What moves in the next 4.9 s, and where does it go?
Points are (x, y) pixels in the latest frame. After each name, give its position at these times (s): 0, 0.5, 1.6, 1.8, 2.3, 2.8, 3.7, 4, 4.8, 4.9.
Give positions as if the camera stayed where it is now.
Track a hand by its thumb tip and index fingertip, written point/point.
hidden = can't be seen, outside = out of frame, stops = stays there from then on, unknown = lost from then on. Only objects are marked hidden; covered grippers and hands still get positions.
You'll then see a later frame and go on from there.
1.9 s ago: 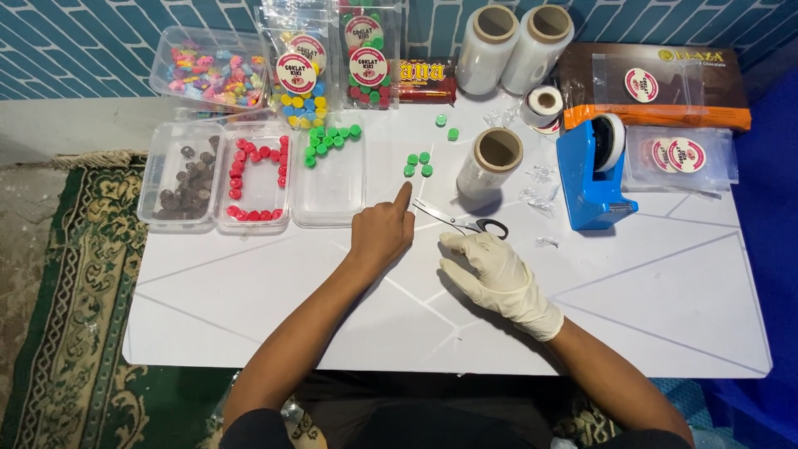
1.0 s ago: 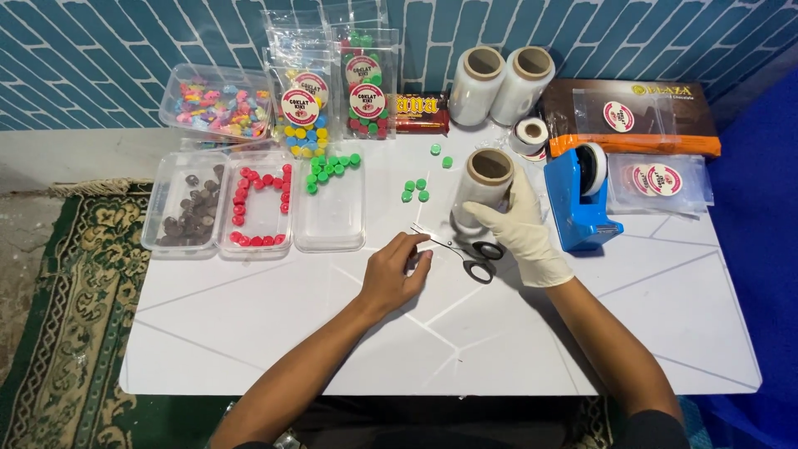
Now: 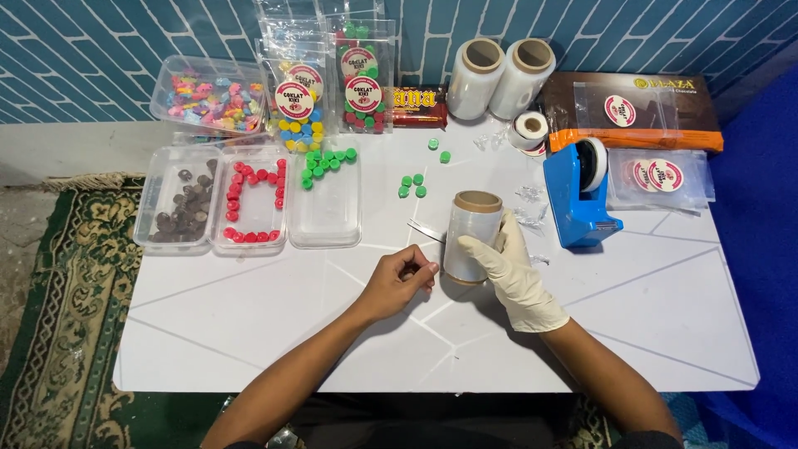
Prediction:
black-handled scissors: (430, 233) (430, 233) (430, 233) (430, 233) (430, 233) (430, 233) (430, 233) (430, 233) (454, 250) (454, 249)
roll of clear plastic wrap: (471, 237) (463, 248) (455, 263) (456, 261) (461, 260) (465, 258) (476, 195) (474, 188) stops
left hand: (435, 267)/(430, 275) (425, 249)/(423, 255) (416, 245)/(418, 262) (414, 240)/(419, 253) (415, 242)/(422, 240) (406, 243)/(418, 248) (380, 222)/(387, 224) (377, 219)/(385, 219) stops
right hand: (460, 237)/(481, 216) (443, 250)/(464, 231) (444, 255)/(453, 230) (440, 259)/(453, 226) (442, 253)/(453, 226) (449, 252)/(463, 220) (453, 216)/(505, 160) (447, 205)/(507, 157) (469, 266)/(479, 244) (475, 267)/(475, 247)

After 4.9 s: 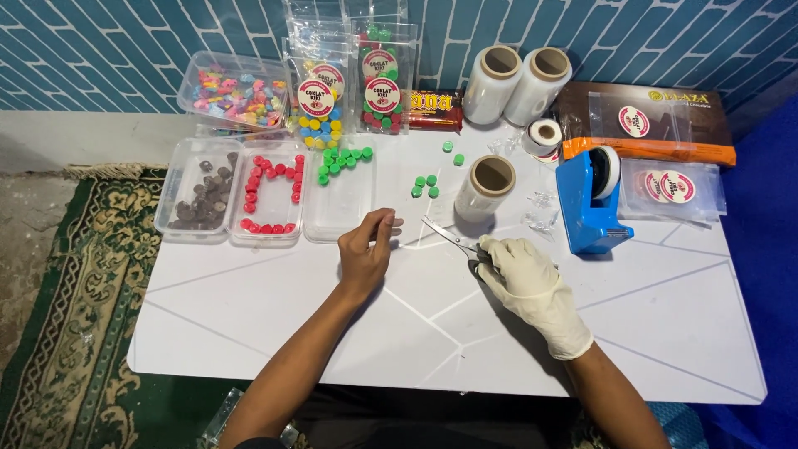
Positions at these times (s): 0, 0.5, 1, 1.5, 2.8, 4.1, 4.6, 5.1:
black-handled scissors: (466, 248) (488, 269) (496, 276) (487, 266) (488, 266) (486, 269) stops
right hand: (484, 269)/(485, 249) (506, 280)/(498, 262) (497, 310)/(497, 258) (487, 271)/(487, 270) (486, 278)/(486, 268) (484, 283)/(486, 278) (478, 282)/(481, 267) (473, 290)/(483, 269)

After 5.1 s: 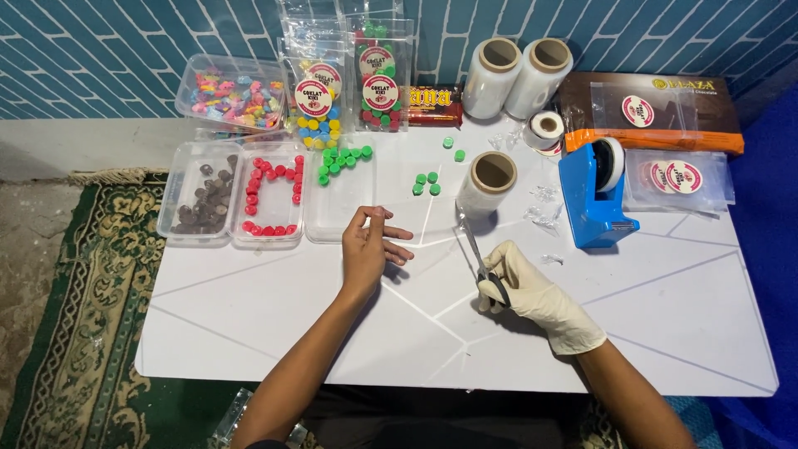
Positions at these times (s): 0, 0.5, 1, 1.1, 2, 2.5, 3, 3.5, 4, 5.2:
black-handled scissors: (483, 267) (478, 259) (479, 261) (480, 265) (476, 249) (486, 243) (479, 220) (496, 262) (465, 304) (459, 288)
piece of clear plastic film: hidden hidden hidden hidden (427, 239) (429, 238) (430, 248) (429, 253) stops
left hand: (376, 208)/(386, 217) (377, 208)/(386, 217) (375, 208)/(386, 217) (375, 208)/(386, 217) (377, 209)/(387, 218) (376, 209)/(386, 219) (395, 225)/(402, 238) (391, 225)/(404, 232) (396, 230)/(407, 234) (400, 230)/(411, 235)
right hand: (474, 286)/(484, 265) (476, 273)/(478, 260) (471, 284)/(482, 265) (477, 281)/(485, 263) (476, 262)/(479, 250) (478, 257)/(496, 236) (468, 227)/(492, 212) (490, 270)/(495, 266) (458, 305)/(466, 317) (449, 294)/(463, 297)

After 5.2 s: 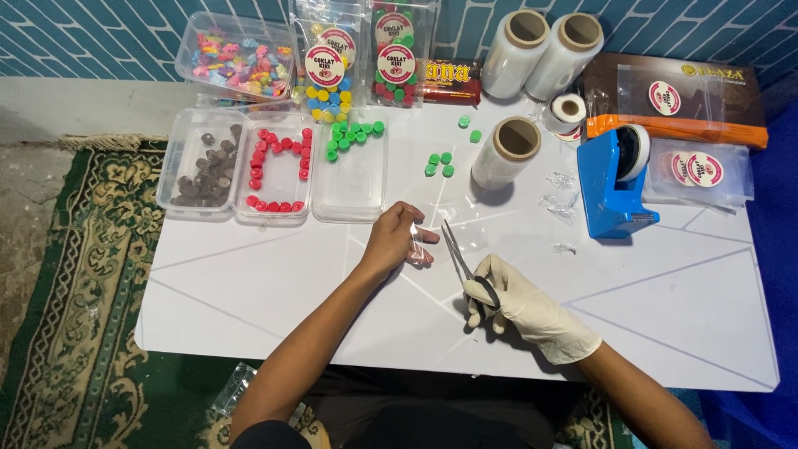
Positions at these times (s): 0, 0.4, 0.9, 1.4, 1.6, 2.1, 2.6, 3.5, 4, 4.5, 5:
black-handled scissors: (470, 274) (470, 273) (467, 266) (465, 260) (462, 253) (462, 247) (485, 232) (527, 230) (521, 240) (544, 243) (544, 243)
piece of clear plastic film: (436, 242) (435, 241) (430, 239) (428, 239) (427, 238) (425, 241) (424, 237) (439, 244) (443, 246) (454, 243) (454, 241)
left hand: (411, 212)/(422, 218) (411, 212)/(422, 217) (409, 213)/(421, 218) (410, 213)/(421, 219) (410, 213)/(423, 219) (410, 213)/(422, 218) (406, 212)/(419, 217) (433, 221)/(439, 220) (434, 227)/(446, 228) (440, 232)/(453, 233) (438, 227)/(452, 231)
right hand: (460, 280)/(473, 284) (460, 277)/(473, 282) (455, 271)/(471, 275) (454, 266)/(469, 272) (452, 254)/(467, 263) (452, 252)/(471, 259) (492, 225)/(477, 250) (526, 263)/(539, 238) (529, 259)/(541, 219) (462, 227)/(468, 238) (467, 229)/(466, 235)

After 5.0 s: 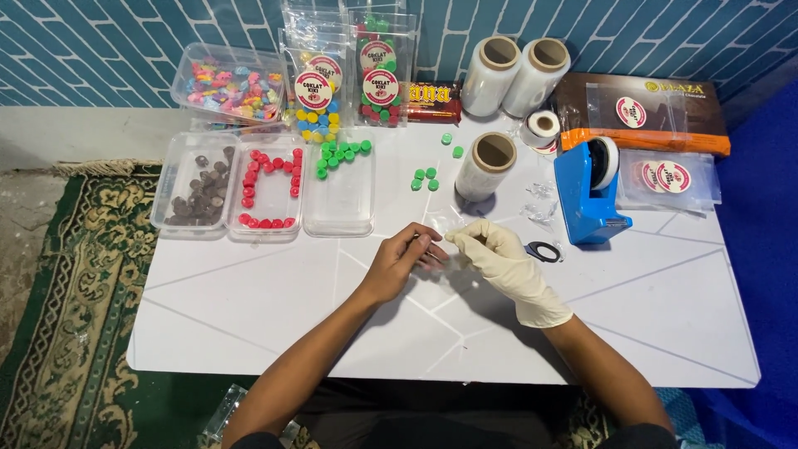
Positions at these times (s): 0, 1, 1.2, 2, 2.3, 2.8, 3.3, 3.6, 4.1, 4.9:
piece of clear plastic film: (443, 249) (438, 246) (439, 240) (447, 229) (449, 226) (450, 228) stops
round green candy: hidden hidden hidden hidden hidden (407, 189) (451, 248) (454, 247) (448, 249) (453, 245)
left hand: (426, 236)/(440, 240) (428, 241)/(435, 243) (423, 234)/(431, 239) (318, 169)/(316, 162) (316, 167)/(318, 165) (407, 202)/(406, 183) (449, 252)/(455, 239) (452, 252)/(454, 241) (451, 255)/(451, 242) (442, 242)/(441, 241)

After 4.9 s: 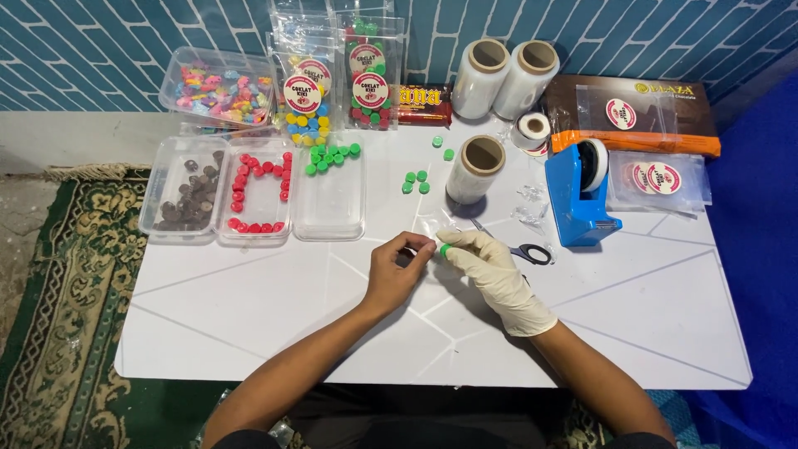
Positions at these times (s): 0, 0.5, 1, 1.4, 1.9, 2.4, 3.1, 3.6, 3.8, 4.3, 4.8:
left hand: (433, 247)/(432, 246) (432, 246)/(434, 241) (449, 270)/(455, 269) (450, 263)/(435, 240) (437, 254)/(437, 246) (436, 264)/(443, 259) (430, 255)/(432, 245) (431, 264)/(437, 256) (453, 265)/(430, 224) (427, 252)/(432, 243) (427, 256)/(431, 252)
right hand: (445, 252)/(446, 236) (440, 254)/(444, 229) (440, 251)/(446, 228) (448, 243)/(453, 223) (437, 255)/(444, 218) (445, 252)/(445, 224) (437, 250)/(441, 223) (440, 249)/(440, 229) (443, 241)/(447, 221) (435, 251)/(443, 222) (439, 248)/(441, 224)

